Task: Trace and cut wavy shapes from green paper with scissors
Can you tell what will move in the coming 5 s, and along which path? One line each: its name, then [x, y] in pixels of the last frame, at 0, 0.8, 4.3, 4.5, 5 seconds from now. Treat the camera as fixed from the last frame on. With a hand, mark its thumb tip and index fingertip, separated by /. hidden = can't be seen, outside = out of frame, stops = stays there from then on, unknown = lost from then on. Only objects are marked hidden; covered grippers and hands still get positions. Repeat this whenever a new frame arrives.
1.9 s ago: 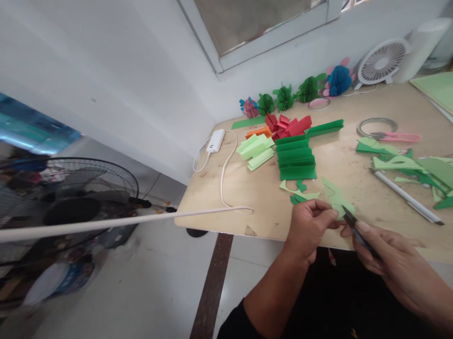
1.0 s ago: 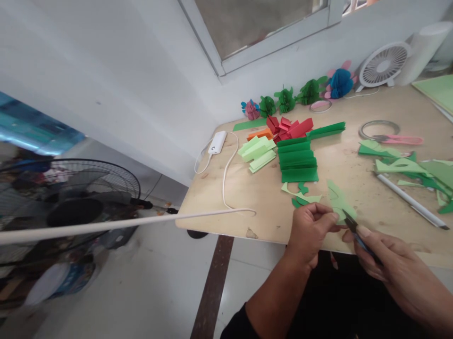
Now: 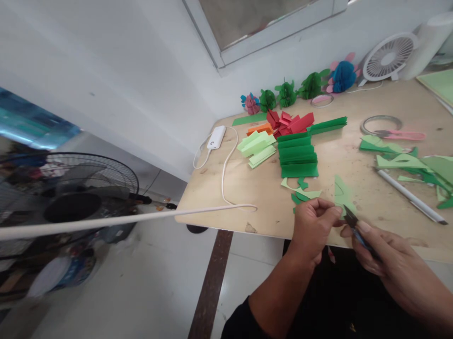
light green wavy paper cutout: [343, 198] [343, 199] [352, 210] [352, 211] [353, 205]
left hand: [351, 205]/[337, 213] [350, 205]/[337, 214] [347, 215]/[341, 220] [349, 215]/[343, 220] [359, 217]/[344, 217]
right hand: [353, 221]/[369, 261] [352, 227]/[356, 251] unknown

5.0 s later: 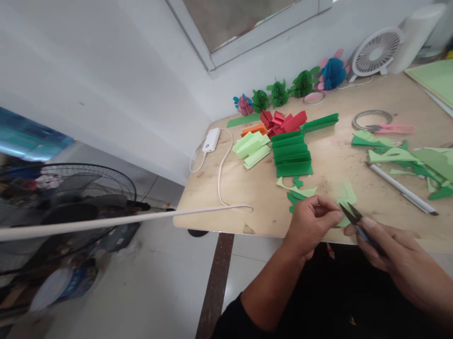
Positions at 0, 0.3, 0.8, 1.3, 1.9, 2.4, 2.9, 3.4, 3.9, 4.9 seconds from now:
blue-handled thread snips: [359, 226] [365, 221] [382, 202] [385, 199] [377, 200] [386, 185] [383, 223] [353, 224] stops
light green wavy paper cutout: [345, 202] [344, 198] [351, 195] [354, 194] [348, 184] [346, 197] [338, 185] [345, 189] stops
left hand: [351, 213]/[338, 214] [347, 210]/[332, 202] [353, 209]/[339, 199] [348, 197]/[345, 194] [345, 190]/[340, 190] [338, 198]/[329, 200] [329, 196]/[319, 199] [337, 200]/[325, 201] stops
right hand: [357, 221]/[355, 243] [366, 218]/[359, 232] [355, 206]/[355, 205] [359, 204]/[360, 208] [354, 204]/[356, 210] [361, 193]/[371, 203] [381, 218]/[367, 230] [352, 225]/[363, 250] [353, 218]/[364, 251] [352, 217]/[359, 247]

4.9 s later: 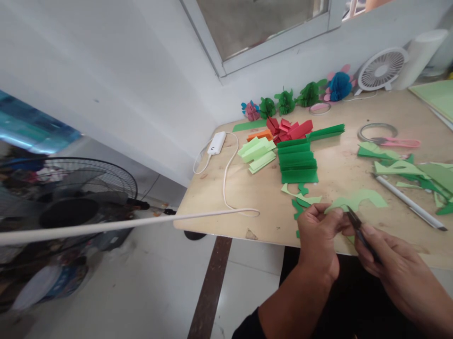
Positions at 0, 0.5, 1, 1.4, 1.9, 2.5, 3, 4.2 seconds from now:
blue-handled thread snips: [361, 233] [360, 233] [360, 231] [362, 232] [363, 231] [363, 232] [390, 221] [363, 234]
light green wavy paper cutout: [355, 199] [353, 199] [353, 200] [355, 204] [355, 204] [353, 203] [356, 203] [341, 193]
right hand: [359, 228]/[366, 259] [359, 230]/[366, 260] [358, 227]/[370, 261] [360, 231]/[375, 265] [360, 231]/[373, 263] [358, 228]/[378, 264] [362, 226]/[363, 229] [362, 232]/[363, 253]

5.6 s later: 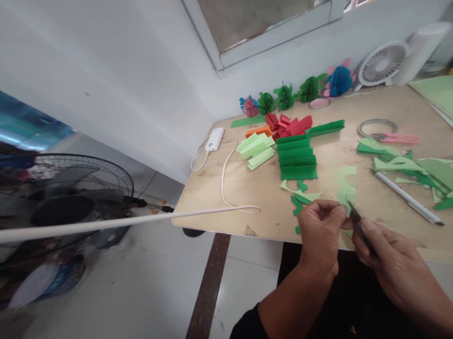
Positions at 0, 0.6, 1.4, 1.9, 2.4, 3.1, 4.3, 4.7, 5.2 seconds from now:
light green wavy paper cutout: [345, 191] [344, 191] [345, 192] [343, 194] [341, 194] [341, 196] [337, 198] stops
left hand: [352, 203]/[342, 210] [351, 203]/[341, 210] [350, 202]/[338, 207] [347, 201]/[337, 209] [347, 204]/[337, 212] [343, 206]/[333, 208] [339, 208]/[335, 213] stops
right hand: [359, 223]/[366, 255] [358, 222]/[364, 254] [356, 225]/[366, 256] [357, 225]/[361, 254] [355, 222]/[361, 254] [353, 225]/[363, 256] [350, 229]/[353, 251] [347, 230]/[358, 257] [344, 235]/[354, 254]

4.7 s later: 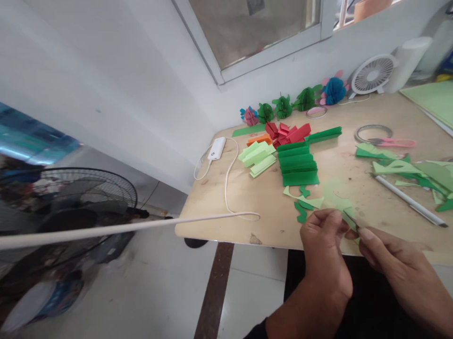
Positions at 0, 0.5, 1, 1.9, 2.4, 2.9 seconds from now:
blue-handled thread snips: [360, 230] [360, 233] [387, 213] [380, 216] [378, 217] [392, 218]
light green wavy paper cutout: [339, 202] [338, 203] [349, 209] [351, 214] [352, 218] [341, 222]
left hand: [345, 212]/[338, 218] [343, 213]/[336, 218] [351, 216]/[344, 221] [357, 216]/[348, 224] [355, 211]/[347, 219] [338, 210]/[329, 214]
right hand: [352, 234]/[365, 261] [349, 239]/[361, 258] [374, 221]/[360, 216] [357, 220]/[361, 227] [362, 222]/[363, 232] [386, 227]/[370, 228]

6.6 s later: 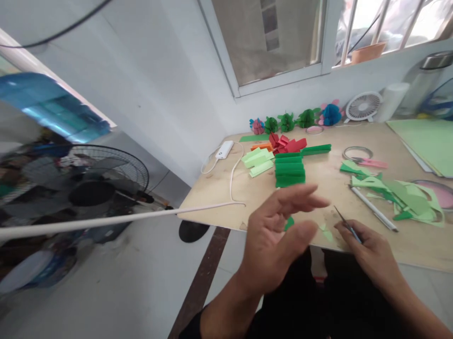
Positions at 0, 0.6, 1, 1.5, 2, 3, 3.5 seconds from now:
blue-handled thread snips: [350, 228] [323, 206] [302, 202] [336, 236] [359, 223] [407, 197] [430, 199]
thin light green paper scrap: [288, 197] [288, 197] [289, 198] [307, 221] hidden hidden hidden
left hand: [307, 223]/[307, 189] [290, 212]/[290, 208] [291, 215]/[292, 211] [289, 201]/[291, 198] [299, 189]/[299, 193] [348, 186]/[348, 189] [380, 185]/[379, 181]
right hand: [338, 226]/[336, 226] [317, 208]/[316, 206] [302, 205]/[305, 203] [334, 235]/[334, 229] unknown

